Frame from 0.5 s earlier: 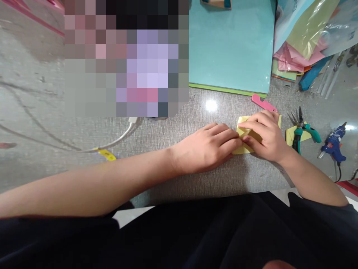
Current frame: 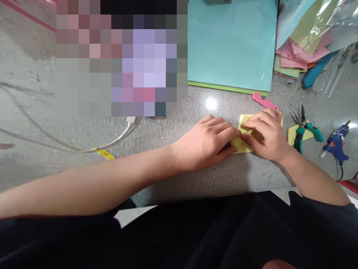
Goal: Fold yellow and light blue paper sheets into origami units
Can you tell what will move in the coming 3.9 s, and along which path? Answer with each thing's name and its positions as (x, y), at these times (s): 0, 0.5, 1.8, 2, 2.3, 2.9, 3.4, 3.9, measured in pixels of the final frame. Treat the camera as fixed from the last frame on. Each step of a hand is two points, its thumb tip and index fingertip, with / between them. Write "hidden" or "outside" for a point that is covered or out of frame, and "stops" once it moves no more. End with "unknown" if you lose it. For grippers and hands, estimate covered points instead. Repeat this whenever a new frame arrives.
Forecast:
yellow origami paper sheet: (249, 134) (247, 133) (247, 135) (247, 134) (248, 132) (246, 135) (254, 134) (253, 158)
left hand: (236, 145)/(236, 138) (234, 142)/(232, 141) (234, 157)/(231, 151) (235, 159)/(230, 153) (234, 158)/(230, 153) (235, 158)/(230, 153) (235, 158)/(231, 153) (237, 154)/(239, 137)
right hand: (240, 134)/(242, 129) (241, 131)/(249, 136) (241, 131)/(249, 135) (248, 129)/(248, 129) (243, 138)/(232, 136) (250, 126)/(244, 109) (256, 128)/(255, 102) (250, 148)/(258, 157)

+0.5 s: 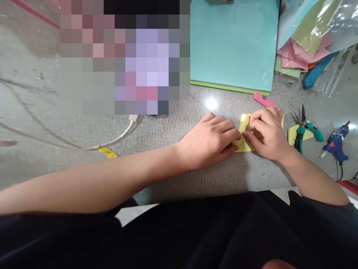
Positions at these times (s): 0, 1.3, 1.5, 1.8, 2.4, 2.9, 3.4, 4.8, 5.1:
yellow origami paper sheet: (247, 132) (248, 134) (247, 134) (249, 132) (246, 134) (255, 134) (254, 157) (253, 134) (252, 134)
left hand: (235, 141)/(233, 141) (235, 157)/(232, 150) (235, 159)/(231, 152) (235, 157)/(231, 152) (236, 157)/(231, 152) (235, 157)/(231, 152) (238, 153)/(240, 136) (228, 146)/(244, 148) (225, 142)/(234, 143)
right hand: (242, 130)/(249, 135) (242, 131)/(249, 134) (249, 129)/(248, 129) (244, 137)/(233, 135) (250, 126)/(245, 109) (257, 127)/(256, 102) (251, 148)/(258, 156) (247, 147)/(239, 155) (250, 148)/(244, 150)

